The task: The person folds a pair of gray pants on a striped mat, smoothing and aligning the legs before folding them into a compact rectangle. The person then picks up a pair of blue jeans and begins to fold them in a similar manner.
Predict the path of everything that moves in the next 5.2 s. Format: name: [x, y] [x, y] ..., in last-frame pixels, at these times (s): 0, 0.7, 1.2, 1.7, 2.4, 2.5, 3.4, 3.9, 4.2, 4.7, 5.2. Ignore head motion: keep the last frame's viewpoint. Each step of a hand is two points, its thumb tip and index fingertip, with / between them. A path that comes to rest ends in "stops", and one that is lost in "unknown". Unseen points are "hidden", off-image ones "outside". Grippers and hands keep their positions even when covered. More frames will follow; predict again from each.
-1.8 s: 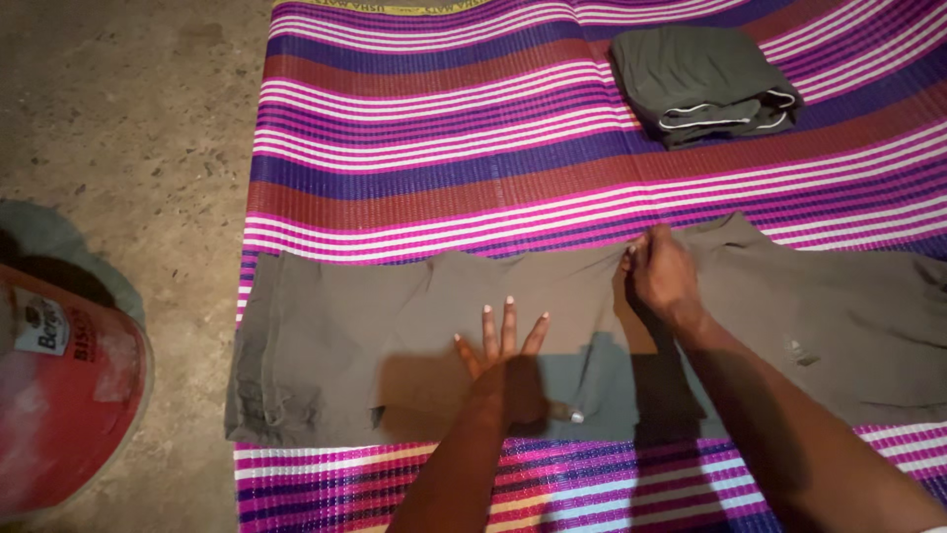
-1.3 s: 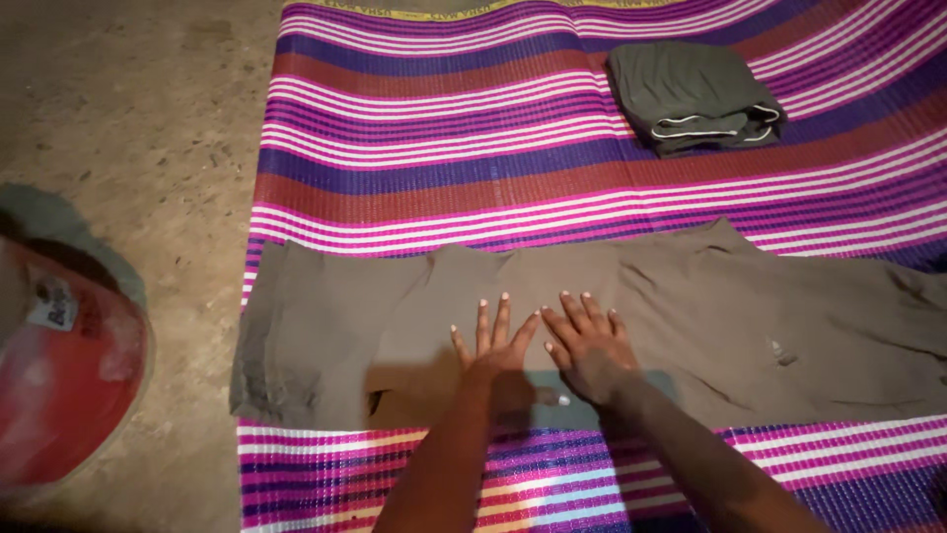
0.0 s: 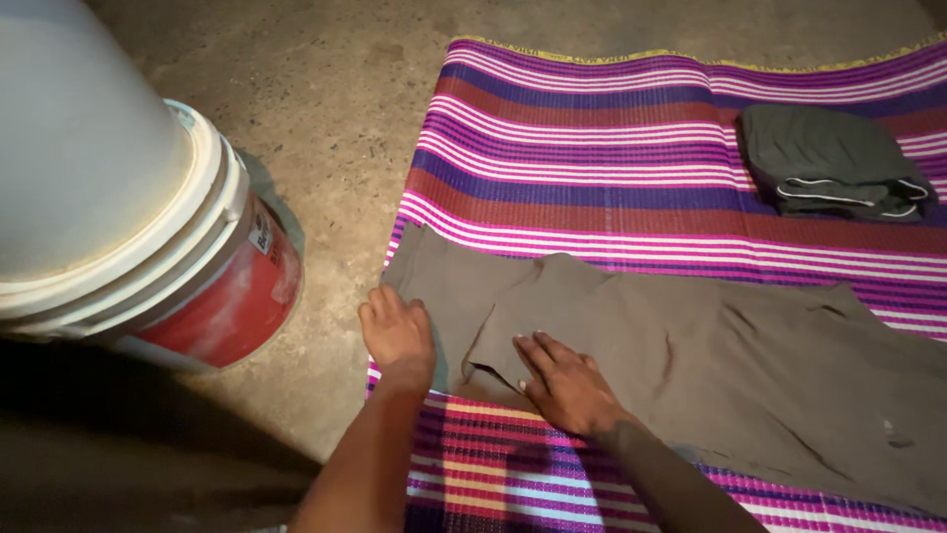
gray pants: [695, 367] [694, 366] [689, 368] [684, 369] [680, 374] [679, 374] [736, 379] [746, 388] [750, 381] [744, 374] [741, 373]
left hand: [414, 316]/[408, 312] [417, 307]/[408, 290] [405, 298]/[382, 298] [412, 295]/[391, 307] [366, 279]/[360, 292] [365, 280]/[359, 283] [551, 318]/[540, 310] [518, 354]/[511, 331] [535, 376]/[499, 340] [547, 384]/[508, 338] [516, 358]/[491, 327]
right hand: [525, 383]/[522, 336] [521, 386]/[508, 336] [517, 391]/[502, 342] [497, 393]/[494, 366] [497, 407]/[497, 403] [490, 412]/[493, 406] [576, 348]/[559, 344] [584, 364]/[592, 352] [557, 371]/[577, 367] [560, 370]/[568, 323] [557, 371]/[565, 336]

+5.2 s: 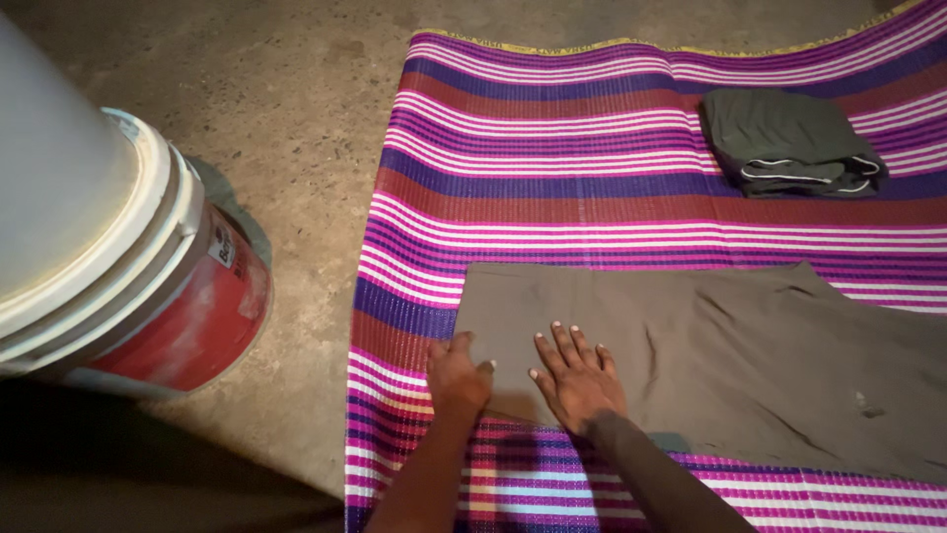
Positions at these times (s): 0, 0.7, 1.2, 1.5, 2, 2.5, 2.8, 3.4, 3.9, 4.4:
gray pants: [716, 360] [711, 367] [710, 373] [736, 378] [787, 387] [809, 384] [802, 385] [799, 384] [796, 377] [790, 378]
left hand: [492, 362]/[466, 331] [440, 352]/[438, 308] [459, 340]/[454, 296] [519, 324]/[518, 274] [641, 339]/[635, 288] [699, 377]/[673, 329] [681, 385]/[665, 333] [644, 415]/[616, 338] [652, 416]/[612, 335] [647, 360]/[639, 299]
right hand: [535, 373]/[541, 336] [539, 387]/[547, 347] [537, 392]/[522, 364] [544, 368]/[537, 350] [603, 344]/[579, 347] [698, 353]/[657, 367] [674, 364]/[665, 357] [682, 368]/[695, 346] [627, 368]/[639, 326] [643, 363]/[648, 330]

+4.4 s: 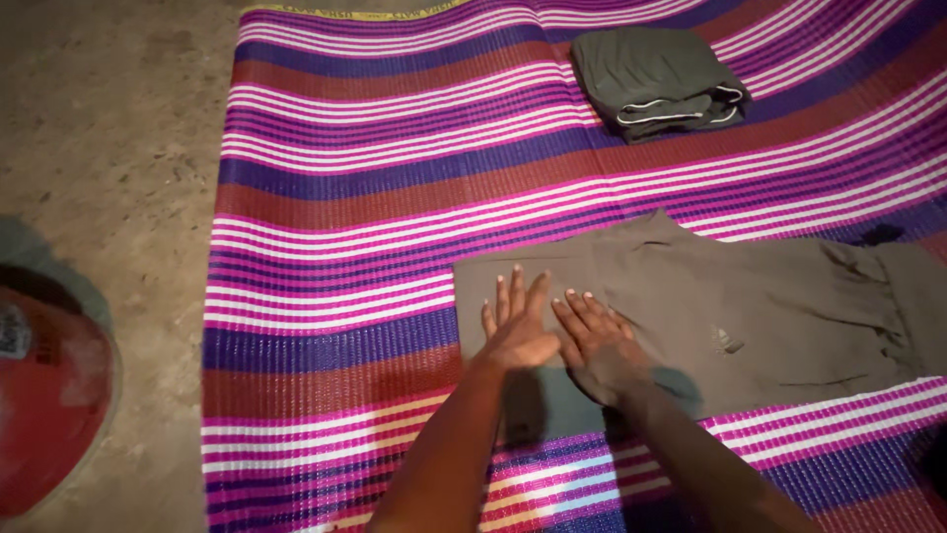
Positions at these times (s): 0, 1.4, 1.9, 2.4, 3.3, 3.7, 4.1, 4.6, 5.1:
gray pants: [692, 321] [689, 310] [698, 317] [709, 328] [725, 360] [755, 352] [723, 345] [721, 337] [705, 350]
left hand: [562, 334]/[544, 272] [575, 313]/[552, 268] [573, 314]/[551, 269] [559, 351]/[536, 302] [564, 323]/[530, 255] [518, 362]/[468, 304] [506, 375]/[476, 356] [492, 389]/[480, 357] [472, 384]/[458, 342]
right hand: [559, 338]/[559, 302] [579, 275]/[599, 232] [581, 310]/[604, 263] [611, 367]/[599, 325] [628, 323]/[612, 254] [629, 351]/[623, 282] [626, 383]/[621, 319] [611, 423]/[602, 369] [592, 457]/[577, 373]

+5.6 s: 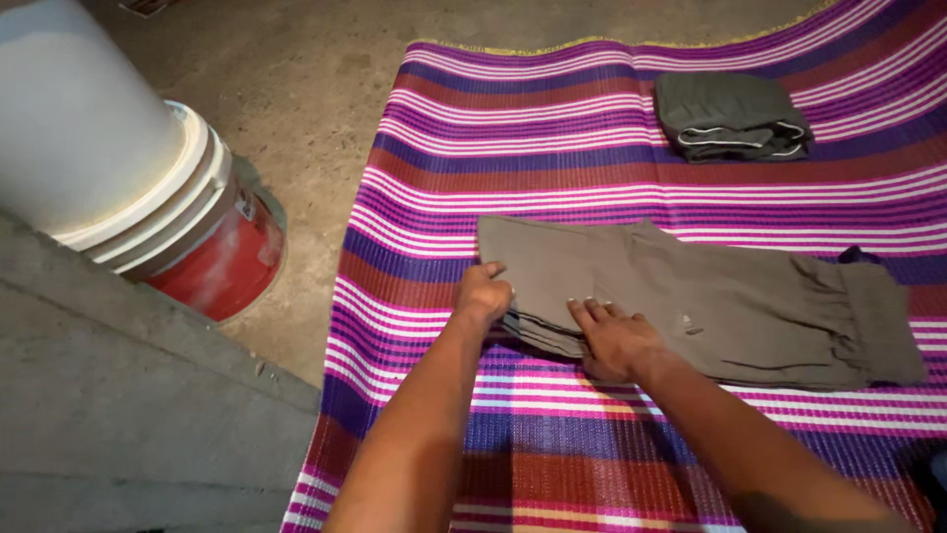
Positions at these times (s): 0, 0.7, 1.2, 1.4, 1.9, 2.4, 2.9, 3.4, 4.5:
gray pants: [684, 308] [677, 306] [671, 306] [667, 296] [676, 313] [678, 299] [634, 306] [640, 300] [652, 286]
left hand: [505, 292]/[502, 269] [514, 281]/[500, 250] [518, 280]/[506, 260] [517, 285]/[506, 258] [521, 295]/[511, 276] [514, 280]/[519, 267] [463, 261]/[469, 248] [536, 238]/[539, 213] [650, 294]/[639, 250]
right hand: [582, 362]/[573, 301] [597, 360]/[589, 306] [621, 363]/[592, 290] [628, 351]/[610, 282] [646, 347]/[622, 280] [632, 351]/[621, 288] [612, 372]/[601, 326] [611, 364]/[607, 322] [653, 320]/[659, 307]

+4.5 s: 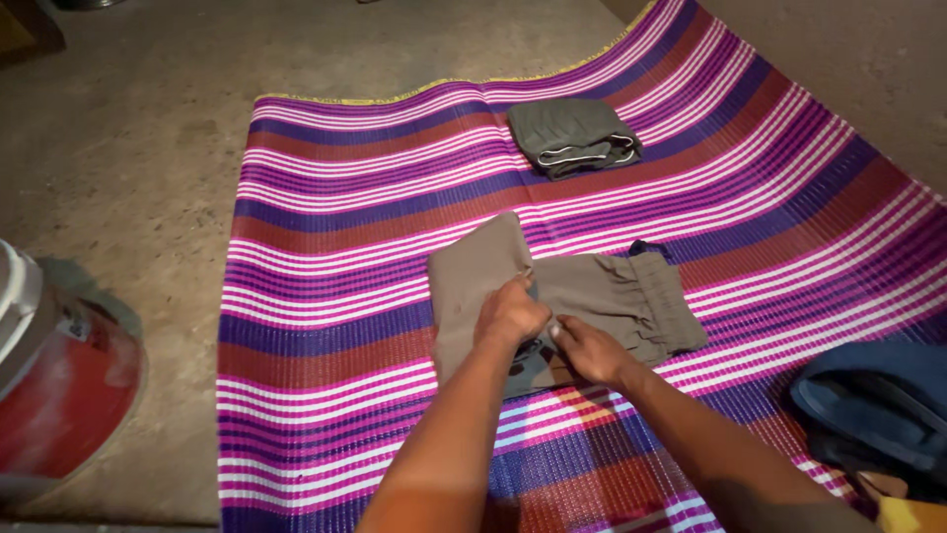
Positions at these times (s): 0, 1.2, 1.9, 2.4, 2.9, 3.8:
gray pants: [547, 303] [553, 312] [556, 315] [558, 315] [510, 311] [490, 330]
left hand: [546, 315]/[527, 274] [535, 360]/[500, 323] [545, 367]/[542, 310] [551, 370]/[557, 325] [534, 363]/[542, 331] [481, 332]/[467, 321]
right hand: [557, 333]/[560, 319] [555, 345]/[568, 330] [632, 329]/[701, 319] [647, 310]/[665, 321] [551, 297]/[561, 272] [510, 378]/[480, 353]

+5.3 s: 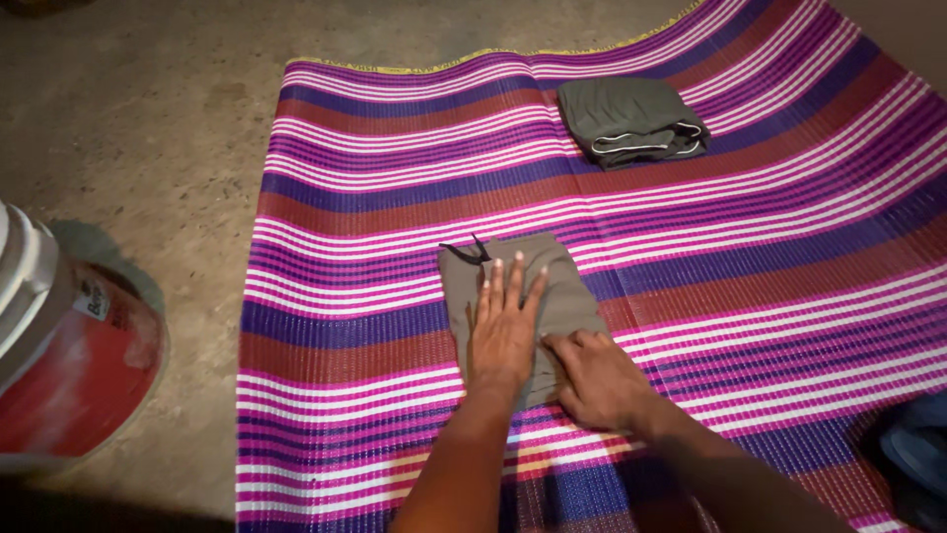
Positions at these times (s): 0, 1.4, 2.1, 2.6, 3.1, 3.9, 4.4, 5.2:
gray pants: [533, 314] [522, 318] [533, 324] [521, 293] [524, 247] [516, 191] [507, 160] [505, 120]
left hand: [508, 329]/[537, 272] [528, 345]/[527, 316] [482, 409]/[519, 350] [470, 382]/[509, 315] [478, 309]/[507, 260] [476, 253]/[498, 208] [474, 226]/[490, 178] [475, 202]/[481, 155]
right hand: [562, 385]/[550, 343] [564, 361]/[552, 324] [588, 437]/[551, 382] [580, 391]/[536, 340] [567, 324]/[533, 289] [557, 255]/[525, 231] [542, 220]/[516, 197] [505, 181]/[508, 152]

